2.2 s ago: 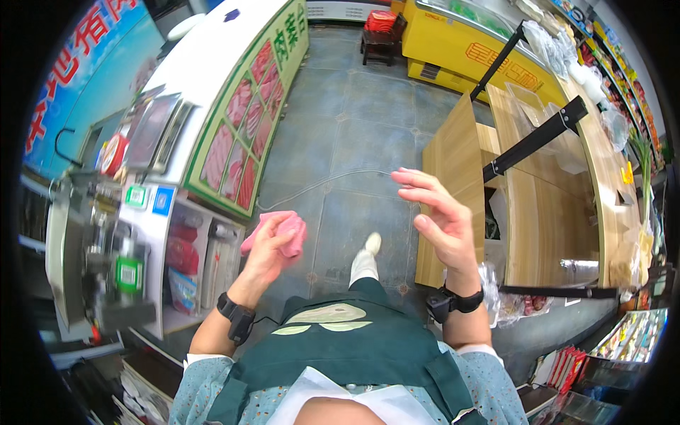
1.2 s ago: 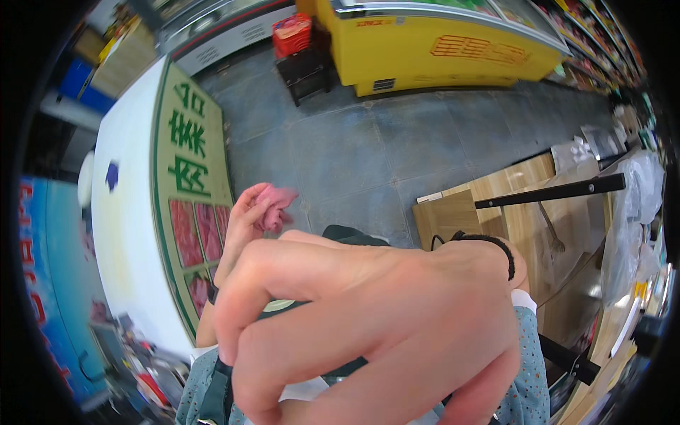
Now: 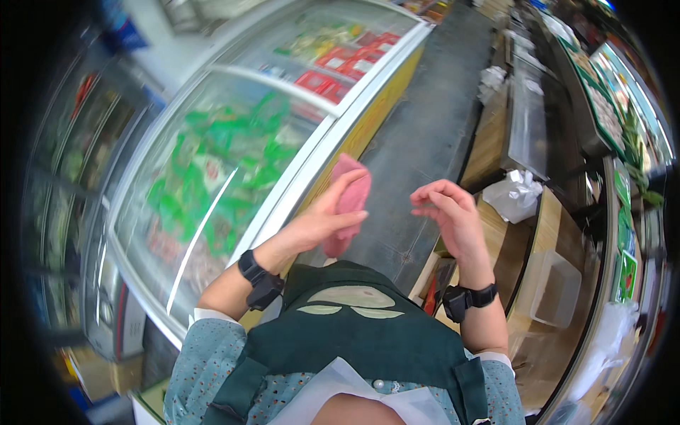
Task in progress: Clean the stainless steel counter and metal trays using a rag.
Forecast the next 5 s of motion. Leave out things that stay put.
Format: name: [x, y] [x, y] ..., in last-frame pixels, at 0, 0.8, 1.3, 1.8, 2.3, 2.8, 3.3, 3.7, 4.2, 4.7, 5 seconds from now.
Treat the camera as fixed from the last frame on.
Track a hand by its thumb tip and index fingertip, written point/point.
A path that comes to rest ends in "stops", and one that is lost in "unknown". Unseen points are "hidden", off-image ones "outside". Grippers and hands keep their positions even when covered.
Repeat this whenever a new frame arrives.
pink rag: [348, 202] [524, 135] [519, 169] [535, 129] [542, 132] [539, 125] [511, 94] [530, 84] [523, 108] [511, 91] [526, 82]
small crumpled clear plastic bag: hidden [526, 80] [526, 80] [526, 80] [526, 80] [529, 79] [522, 51] [514, 44] [513, 43] [516, 46] [513, 41]
left hand: [363, 215]/[362, 177] [453, 81]/[459, 81] [473, 53]/[476, 58] [481, 49]/[480, 54] [502, 63]/[504, 65] [523, 78]/[526, 78] [517, 51]/[520, 51] [511, 45]/[514, 45] stops
right hand: [430, 194]/[419, 192] [523, 138]/[528, 137] [503, 154]/[522, 170] [533, 126]/[537, 132] [542, 122]/[543, 134] [534, 119]/[541, 126] [511, 93]/[515, 98] [524, 79]/[526, 82] [524, 109]/[533, 113] [514, 93]/[519, 97] [522, 76]/[523, 79]

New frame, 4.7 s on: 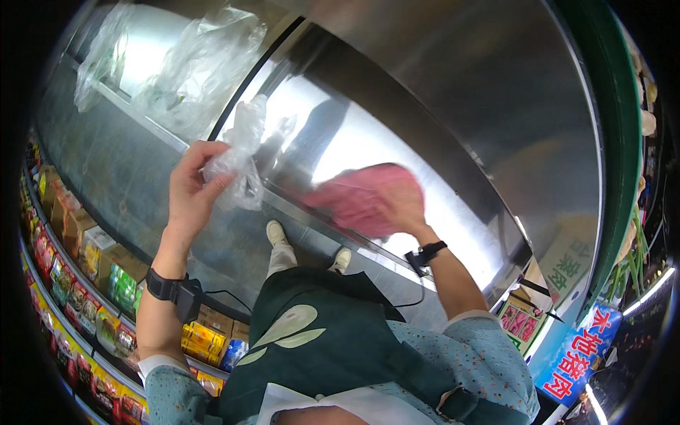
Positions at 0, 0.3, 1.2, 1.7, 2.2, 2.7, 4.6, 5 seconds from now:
pink rag: [367, 199] [339, 119] [473, 276] [450, 256] [426, 224] [459, 197] [454, 250] [349, 212]
small crumpled clear plastic bag: [240, 159] [203, 160] [368, 209] [380, 224] [414, 229] [342, 226] [354, 240] [295, 246]
left hand: [230, 170]/[226, 147] [200, 162]/[193, 141] [346, 205]/[346, 186] [358, 219]/[358, 201] [385, 224]/[387, 204] [318, 230]/[313, 210] [328, 233]/[323, 213] [282, 243]/[273, 224]
right hand: [379, 198]/[383, 176] [317, 119]/[317, 109] [489, 287]/[490, 276] [438, 270]/[449, 257] [438, 233]/[446, 208] [452, 191]/[453, 181] [449, 278]/[469, 244] [366, 219]/[343, 202]

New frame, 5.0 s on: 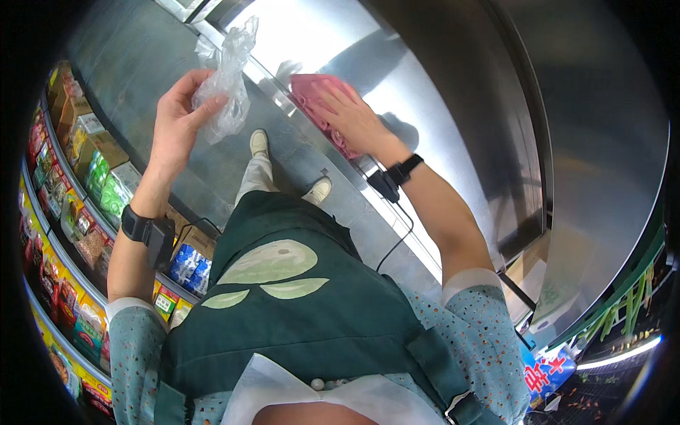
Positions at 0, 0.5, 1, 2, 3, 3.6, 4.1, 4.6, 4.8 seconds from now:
pink rag: [324, 108] [385, 186] [441, 259] [291, 89] [384, 186] [268, 31] [194, 11] outside outside
small crumpled clear plastic bag: [225, 83] [202, 52] [203, 34] [150, 48] [334, 66] [343, 66] stops
left hand: [223, 96]/[222, 76] [198, 63]/[202, 44] [193, 51]/[201, 31] [151, 49]/[159, 32] [297, 75]/[326, 35] outside outside unknown
right hand: [343, 124]/[319, 93] [387, 194]/[384, 190] [442, 259]/[446, 250] [288, 90]/[292, 79] [389, 180]/[390, 183] [279, 15]/[275, 18] outside outside outside

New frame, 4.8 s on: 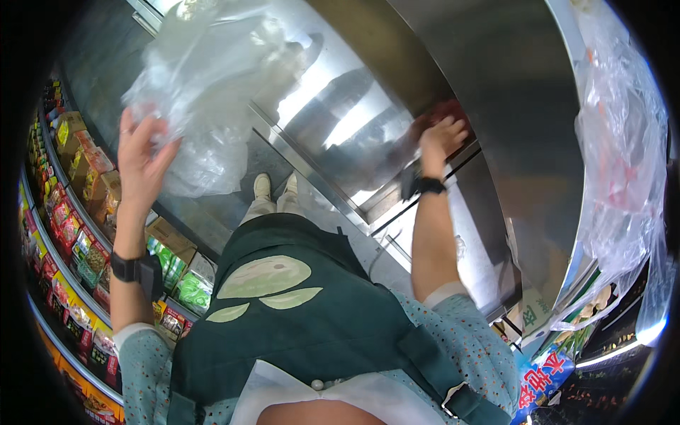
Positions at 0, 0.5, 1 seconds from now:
pink rag: [441, 122] [448, 120] [326, 93]
large translucent plastic bag: [212, 101] [178, 143] [174, 83]
clear plastic bag with vegetable scraps: [206, 32] [206, 32] [216, 3]
left hand: [171, 135]/[162, 129] [132, 156]/[127, 130] [166, 61]/[178, 45]
right hand: [434, 122]/[444, 117] [451, 110]/[456, 101] [329, 112]/[329, 90]

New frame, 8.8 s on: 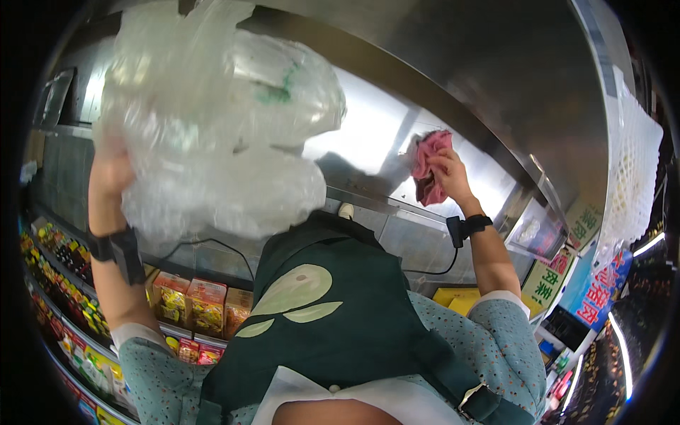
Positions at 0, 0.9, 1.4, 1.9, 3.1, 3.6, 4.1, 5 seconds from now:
pink rag: [431, 166] [342, 161] [405, 194] [491, 158] [417, 181] [476, 159] [512, 184] [485, 216]
large translucent plastic bag: [223, 189] [241, 92] [256, 90] stops
clear plastic bag with vegetable scraps: [228, 85] [238, 26] [254, 17] [254, 17] [254, 17] [254, 17] [254, 17] hidden
left hand: [137, 150]/[136, 107] [189, 79]/[180, 28] [178, 145]/[141, 107] [218, 218]/[188, 191] [301, 291]/[289, 276] [314, 271]/[310, 253] [322, 268]/[320, 251] [343, 256]/[344, 241]
right hand: [428, 169]/[423, 158] [340, 177]/[337, 167] [404, 212]/[403, 199] [516, 152]/[521, 146] [418, 179]/[406, 180] [479, 166]/[478, 155] [515, 183]/[519, 173] [498, 220]/[501, 214]

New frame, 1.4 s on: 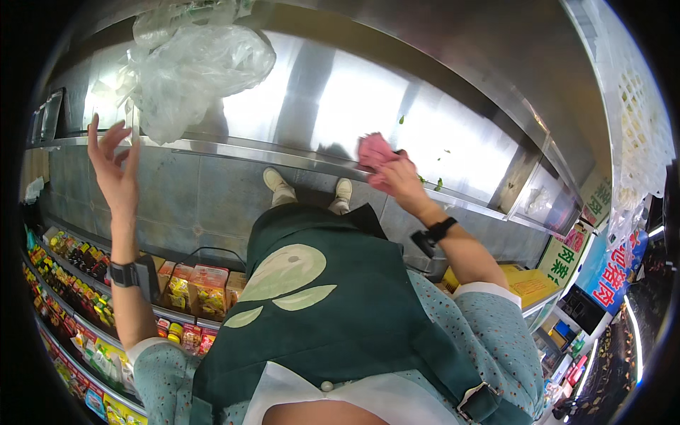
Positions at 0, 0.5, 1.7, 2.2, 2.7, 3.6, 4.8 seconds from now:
pink rag: [378, 159] [484, 118] [392, 145] [464, 119] [511, 148] [484, 184] [417, 148]
left hand: [134, 138]/[100, 114] [176, 199]/[148, 177] [265, 268]/[251, 252] [276, 246]/[269, 227] [282, 242]/[278, 224] [304, 229]/[304, 213] [299, 243]/[297, 226]
right hand: [379, 179]/[376, 165] [511, 111]/[516, 105] [394, 143]/[378, 145] [469, 127]/[467, 115] [514, 146]/[518, 135] [499, 188]/[502, 181] [428, 154]/[428, 136]

